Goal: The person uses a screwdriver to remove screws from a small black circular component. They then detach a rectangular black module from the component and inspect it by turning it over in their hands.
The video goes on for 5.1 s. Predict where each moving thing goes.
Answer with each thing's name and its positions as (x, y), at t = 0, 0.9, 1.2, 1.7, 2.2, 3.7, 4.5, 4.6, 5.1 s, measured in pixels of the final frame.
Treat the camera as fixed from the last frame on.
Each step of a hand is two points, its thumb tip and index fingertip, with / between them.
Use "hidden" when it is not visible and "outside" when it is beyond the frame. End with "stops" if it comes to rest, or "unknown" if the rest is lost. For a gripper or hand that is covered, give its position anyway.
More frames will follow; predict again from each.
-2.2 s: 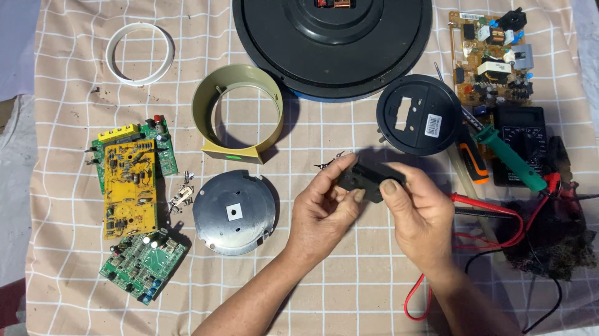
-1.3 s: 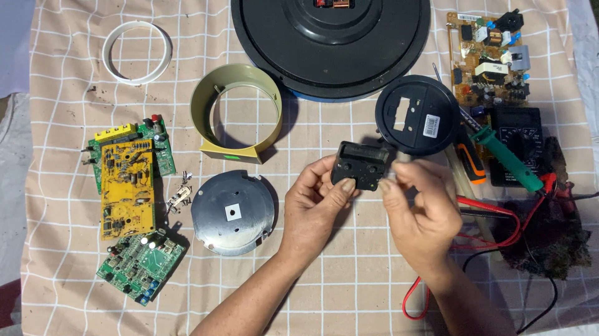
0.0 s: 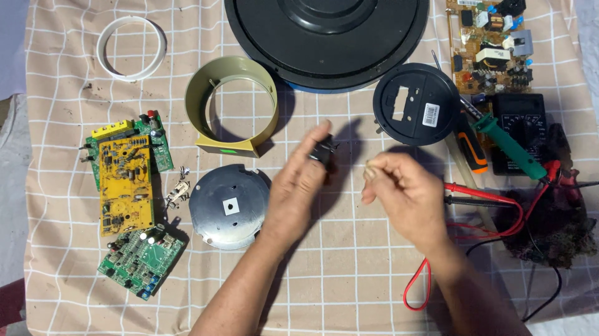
black rectangular clock movement module: (323, 152) (348, 176) (351, 177) (316, 161) (318, 167) (347, 204) (343, 207) (342, 207) (337, 194)
left hand: (319, 161)/(323, 124) (336, 167)/(355, 150) (342, 169)/(359, 150) (300, 143)/(319, 130) (283, 147)/(330, 131) (333, 183)/(369, 160) (333, 177)/(367, 184) (329, 172)/(366, 184) (307, 157)/(354, 164)
right hand: (370, 173)/(368, 166) (364, 174)/(366, 164) (365, 178)/(371, 167) (405, 156)/(403, 150) (368, 170)/(358, 166) (335, 218)/(348, 191) (338, 219)/(346, 194) (338, 215)/(347, 190) (338, 218)/(354, 179)

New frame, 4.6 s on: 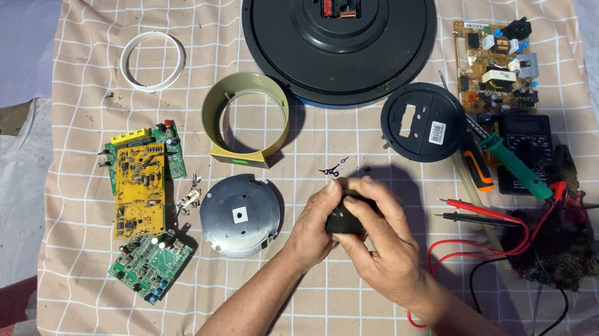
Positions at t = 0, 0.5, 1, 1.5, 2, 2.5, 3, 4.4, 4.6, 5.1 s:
black rectangular clock movement module: (346, 216) (342, 203) (347, 203) (353, 194) (353, 193) (368, 187) (368, 193) (366, 193) stops
left hand: (334, 182)/(370, 194) (314, 166)/(358, 175) (323, 171)/(365, 176) (327, 167)/(362, 174) (340, 174)/(365, 171) (373, 213)/(370, 164) (363, 212)/(361, 154) (377, 224)/(370, 166) (375, 221)/(375, 169) (367, 217)/(375, 177)
right hand: (342, 224)/(351, 200) (342, 227)/(358, 189) (341, 223)/(356, 189) (362, 216)/(360, 183) (370, 215)/(369, 182) (385, 206)/(385, 168) (383, 205)/(382, 166) (379, 213)/(381, 167) (384, 214)/(384, 169) (382, 214)/(384, 174)

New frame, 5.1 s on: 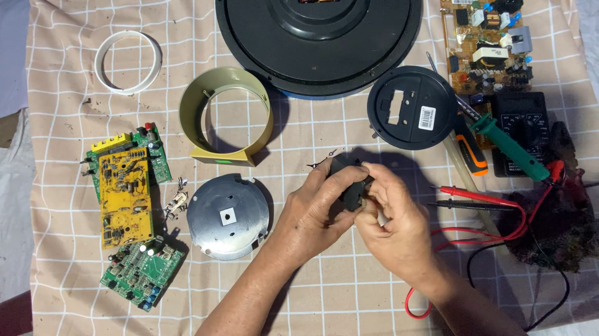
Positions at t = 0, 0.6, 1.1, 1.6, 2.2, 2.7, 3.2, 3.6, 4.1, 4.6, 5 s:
black rectangular clock movement module: (349, 184) (347, 185) (333, 181) (332, 181) (328, 183) (324, 184) (323, 184) (323, 184) (323, 183) stops
left hand: (355, 211)/(359, 170) (349, 193)/(343, 162) (337, 186)/(326, 145) (339, 187)/(327, 153) (342, 190)/(326, 162) (333, 186)/(320, 164) (327, 181)/(317, 164) (324, 181)/(317, 166) (321, 181)/(316, 165) (300, 166)/(320, 148) (297, 172)/(317, 144)
right hand: (371, 207)/(369, 166) (374, 197)/(367, 176) (357, 204)/(346, 187) (357, 205)/(347, 190) (353, 204)/(348, 193) (356, 200)/(346, 190) (349, 200)/(343, 188) (351, 200)/(344, 189) (349, 198)/(344, 187) (362, 194)/(351, 185) (356, 203)/(349, 183)

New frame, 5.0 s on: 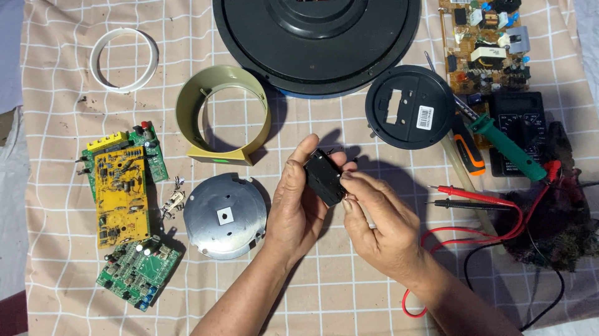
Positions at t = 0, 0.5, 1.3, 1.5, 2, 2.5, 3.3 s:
black rectangular clock movement module: (324, 177) (326, 175) (328, 176) (328, 176) (332, 181) (339, 173) (341, 171)
left hand: (294, 168)/(314, 140) (307, 175)/(320, 139) (301, 164)/(331, 149) (302, 165)/(328, 148) (300, 166)/(336, 155) (320, 177)/(345, 155) (354, 203)/(332, 139)
right hand: (353, 200)/(346, 180) (352, 203)/(346, 182) (352, 199)/(349, 188) (346, 201)/(344, 188) (344, 207)/(343, 191) (355, 204)/(355, 184) (367, 194)/(367, 160)

